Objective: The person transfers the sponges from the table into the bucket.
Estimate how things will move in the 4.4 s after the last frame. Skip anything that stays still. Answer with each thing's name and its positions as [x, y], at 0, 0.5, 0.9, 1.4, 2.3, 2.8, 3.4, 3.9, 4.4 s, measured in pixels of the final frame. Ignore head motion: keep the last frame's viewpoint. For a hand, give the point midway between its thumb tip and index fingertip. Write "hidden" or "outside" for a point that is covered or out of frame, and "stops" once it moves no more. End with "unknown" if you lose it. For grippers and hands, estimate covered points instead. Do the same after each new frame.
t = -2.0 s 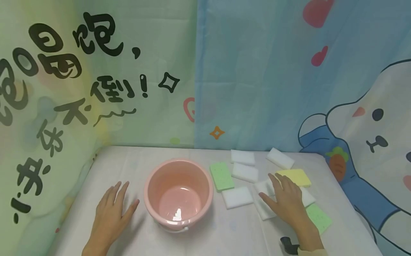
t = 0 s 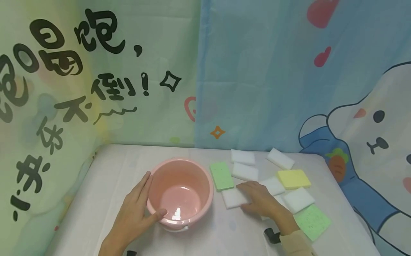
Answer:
white sponge: [237, 197] [239, 196] [238, 187] [227, 177] [181, 196] [178, 203] [179, 209] stops
right hand: [251, 190] [253, 190] [252, 184] [241, 175] [201, 193] [198, 194] [220, 170] [234, 164] [233, 169]

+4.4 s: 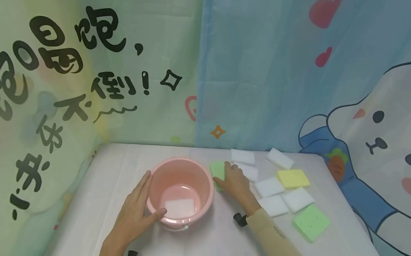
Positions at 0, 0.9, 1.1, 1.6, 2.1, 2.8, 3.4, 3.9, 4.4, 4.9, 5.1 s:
green sponge: [221, 176] [221, 176] [222, 174] [226, 171] [230, 167] [212, 172] [187, 182] [176, 197] [179, 205] stops
right hand: [233, 169] [232, 169] [234, 169] [238, 168] [242, 164] [225, 169] [203, 181] [190, 195] [191, 194] [203, 181] [215, 177]

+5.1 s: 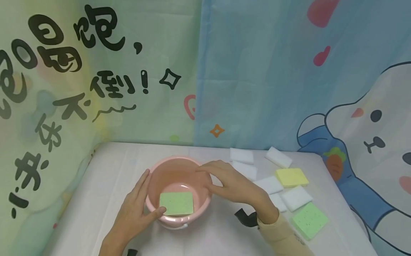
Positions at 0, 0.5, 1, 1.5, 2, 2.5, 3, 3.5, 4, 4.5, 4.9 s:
white sponge: [244, 170] [244, 170] [244, 170] [244, 170] [243, 170] [242, 169] [238, 164] [230, 164] [209, 171] [185, 187] [178, 195]
right hand: [214, 175] [238, 172] [252, 165] [254, 164] [252, 166] [252, 164] [248, 162] [240, 163] [222, 170] [199, 183] [191, 190]

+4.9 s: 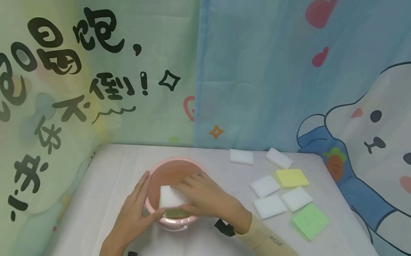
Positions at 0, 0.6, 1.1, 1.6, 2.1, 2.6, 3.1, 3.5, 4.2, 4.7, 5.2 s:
white sponge: [177, 197] [177, 207] stops
white sponge: [265, 186] [265, 186] [265, 186] [265, 186] [265, 186] [265, 186] [266, 187] [266, 187] [257, 180] [244, 173] [221, 173]
right hand: [191, 192] [192, 192] [217, 182] [251, 178] [275, 177] [279, 178] [279, 179] [277, 179] [269, 176] [257, 172] [237, 172]

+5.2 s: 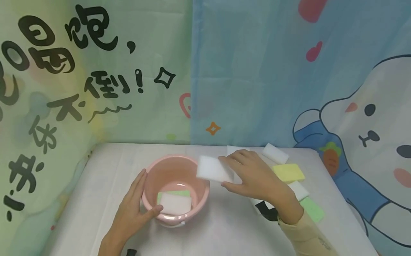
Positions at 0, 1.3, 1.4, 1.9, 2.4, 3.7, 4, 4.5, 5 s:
white sponge: [216, 169] [174, 193] [174, 198] [176, 204] stops
right hand: [234, 169] [194, 189] [193, 190] [205, 182] [230, 180] [270, 193] stops

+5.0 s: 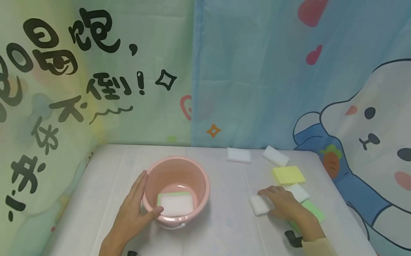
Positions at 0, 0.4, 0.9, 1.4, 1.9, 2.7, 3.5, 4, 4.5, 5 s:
white sponge: [266, 203] [261, 201] [257, 197] [253, 192] [244, 182] [211, 175] [179, 191] [174, 200] stops
right hand: [273, 197] [268, 196] [264, 192] [260, 188] [251, 179] [222, 172] [194, 187] [187, 195] [190, 191] [209, 182]

